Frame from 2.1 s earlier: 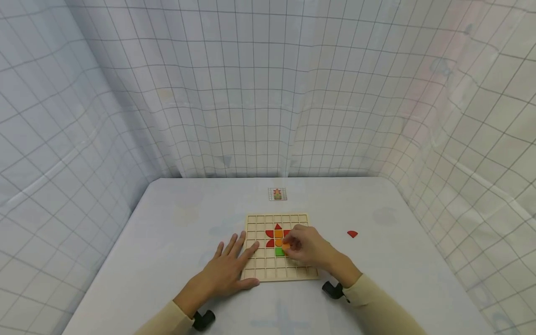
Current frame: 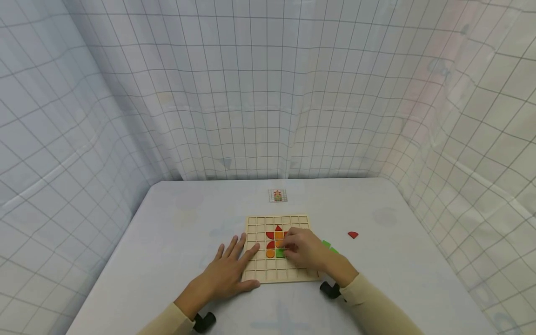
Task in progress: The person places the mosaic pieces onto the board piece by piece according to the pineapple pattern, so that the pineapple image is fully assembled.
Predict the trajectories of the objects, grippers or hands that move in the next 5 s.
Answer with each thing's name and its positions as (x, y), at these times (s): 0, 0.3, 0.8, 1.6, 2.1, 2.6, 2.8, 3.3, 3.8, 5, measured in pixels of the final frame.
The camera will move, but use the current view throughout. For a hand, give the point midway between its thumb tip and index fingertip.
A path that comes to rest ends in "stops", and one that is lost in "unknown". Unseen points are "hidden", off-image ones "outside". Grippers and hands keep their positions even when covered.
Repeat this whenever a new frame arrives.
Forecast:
orange round mosaic piece: hidden hidden hidden (320, 250) (320, 250) (320, 250) (320, 250) (320, 251) (316, 245) (281, 263)
right hand: (273, 251) (284, 248) (304, 245) (317, 245) (316, 244) (315, 244) (316, 244) (311, 251) (306, 248) (272, 266)

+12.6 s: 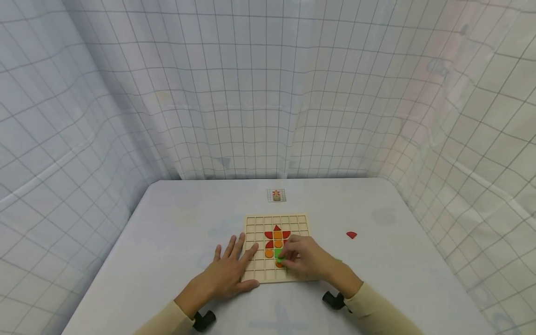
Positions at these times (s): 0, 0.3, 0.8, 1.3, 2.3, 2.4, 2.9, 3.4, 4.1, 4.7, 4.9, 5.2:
green square mosaic piece: (338, 263) (338, 263) (338, 263) (338, 263) (338, 263) (338, 263) (338, 263) (338, 263) (339, 261) (339, 259) (337, 257) (326, 258)
right hand: (271, 262) (267, 264) (263, 268) (261, 268) (264, 264) (267, 263) (292, 257) (315, 260) (326, 264) (327, 259) (324, 258) (314, 259)

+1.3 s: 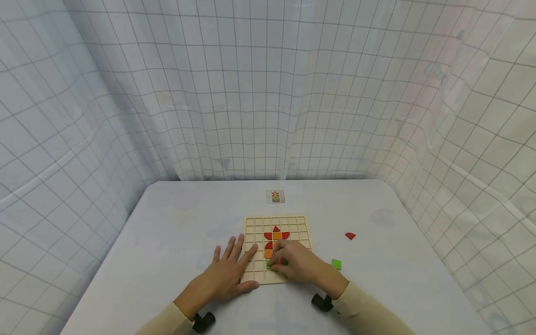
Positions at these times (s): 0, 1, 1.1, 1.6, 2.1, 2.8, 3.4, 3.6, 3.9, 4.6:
green square mosaic piece: (337, 264) (337, 264) (337, 264) (337, 264) (337, 264) (338, 262) (338, 260) (336, 258) (325, 258) (291, 274)
right hand: (261, 268) (263, 265) (267, 263) (292, 257) (314, 260) (326, 264) (326, 260) (323, 258) (313, 260) (281, 277)

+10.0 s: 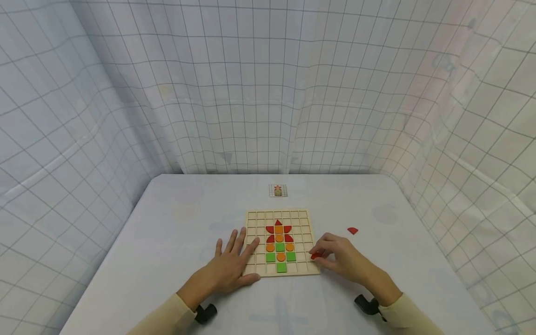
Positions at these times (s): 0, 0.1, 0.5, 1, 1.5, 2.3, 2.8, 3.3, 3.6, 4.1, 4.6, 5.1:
red quarter-circle mosaic piece: (316, 256) (312, 258) (302, 263) (295, 268) stops
red quarter-circle mosaic piece: (353, 230) (353, 230) (353, 230) (353, 230) (353, 230) (353, 230) (353, 230) (353, 230) (351, 230) (348, 231) (340, 237) (334, 235)
right hand: (305, 258) (302, 259) (291, 264) (286, 272) (284, 272) (281, 271) (289, 265) (310, 247) (329, 236) (336, 235) (326, 237) (322, 236)

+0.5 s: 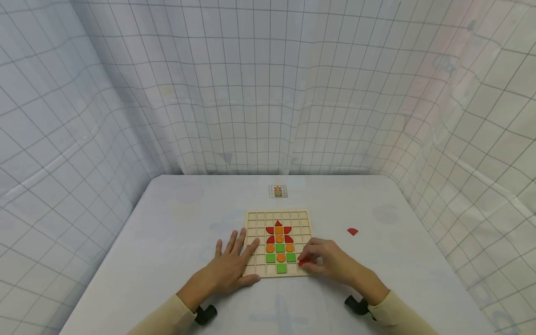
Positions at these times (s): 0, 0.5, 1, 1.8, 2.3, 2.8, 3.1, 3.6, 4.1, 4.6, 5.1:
red quarter-circle mosaic piece: (302, 263) (295, 269) stops
red quarter-circle mosaic piece: (353, 231) (353, 231) (353, 231) (353, 231) (353, 231) (353, 231) (351, 231) (348, 232) (340, 237) (334, 236) (320, 235)
right hand: (291, 265) (286, 272) (284, 272) (281, 271) (289, 265) (310, 247) (329, 236) (336, 236) (326, 238) (322, 237) (308, 235)

